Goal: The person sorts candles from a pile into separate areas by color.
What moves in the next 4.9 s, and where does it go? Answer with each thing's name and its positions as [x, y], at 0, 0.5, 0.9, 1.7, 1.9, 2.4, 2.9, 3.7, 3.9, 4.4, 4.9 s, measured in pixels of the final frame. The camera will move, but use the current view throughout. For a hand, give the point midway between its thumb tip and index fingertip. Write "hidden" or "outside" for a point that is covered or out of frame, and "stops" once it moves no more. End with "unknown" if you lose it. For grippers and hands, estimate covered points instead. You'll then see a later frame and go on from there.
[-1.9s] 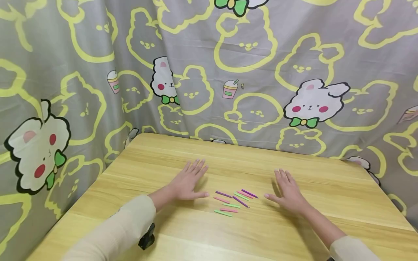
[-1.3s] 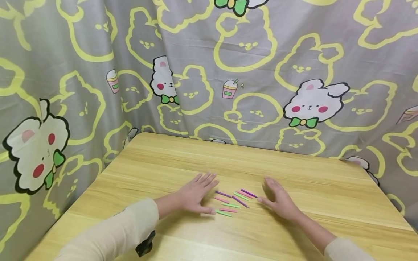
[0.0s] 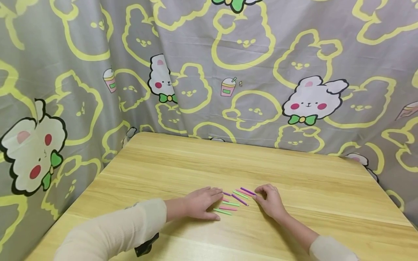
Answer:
purple candle: [248, 191] [248, 191] [248, 192] [253, 188] [258, 186] [264, 183] [268, 179] stops
right hand: [255, 196] [255, 197] [256, 197] [260, 193] [266, 191] [272, 188] [277, 184] [278, 185] [277, 185] [280, 185] [277, 186]

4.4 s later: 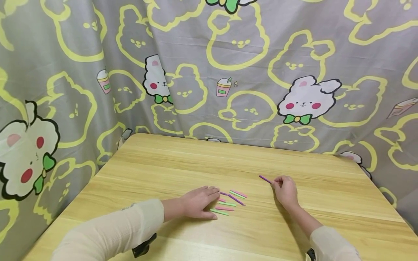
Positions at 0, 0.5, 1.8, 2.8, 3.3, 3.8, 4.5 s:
right hand: [276, 184] [273, 185] [258, 201] [244, 207] stops

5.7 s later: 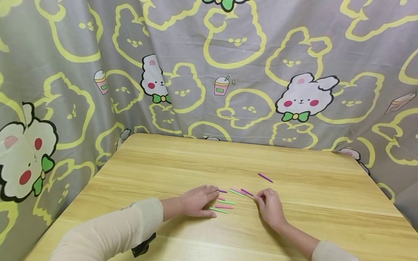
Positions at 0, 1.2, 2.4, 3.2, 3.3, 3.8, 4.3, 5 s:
purple candle: [248, 194] [263, 181] stops
right hand: [257, 199] [272, 188] [272, 187] [274, 183] [275, 181] [268, 181] [254, 188] [238, 189]

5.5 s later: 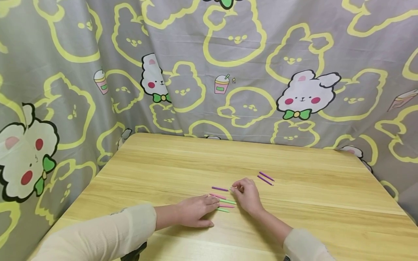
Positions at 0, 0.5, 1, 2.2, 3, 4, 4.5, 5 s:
purple candle: [220, 188] [220, 188] [220, 188] [220, 189] [221, 189] [231, 185] [239, 184] [247, 184]
right hand: [233, 190] [227, 192] [226, 193] [226, 193] [227, 194] [237, 189] [246, 189] [255, 189]

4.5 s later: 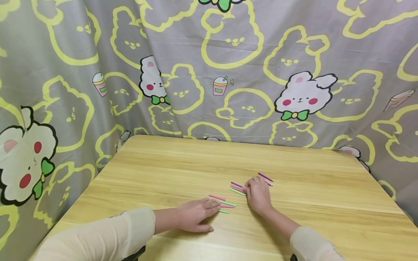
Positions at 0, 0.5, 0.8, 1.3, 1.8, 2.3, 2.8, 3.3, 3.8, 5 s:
purple candle: [238, 185] [246, 184] [251, 184] [258, 184] stops
right hand: [245, 190] [253, 189] [258, 189] [266, 189] [268, 189] [268, 189] [269, 187] [263, 187] [253, 190] [246, 194]

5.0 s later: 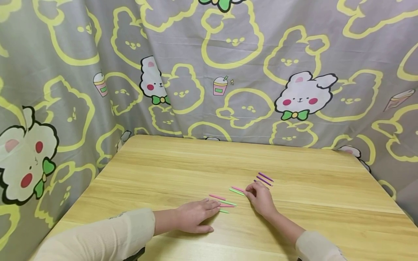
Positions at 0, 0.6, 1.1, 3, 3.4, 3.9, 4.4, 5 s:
pink candle: [239, 189] [239, 189] [239, 188] [231, 174] stops
right hand: [246, 194] [247, 194] [247, 192] [237, 177] [236, 176] [238, 174] [238, 176] [237, 187]

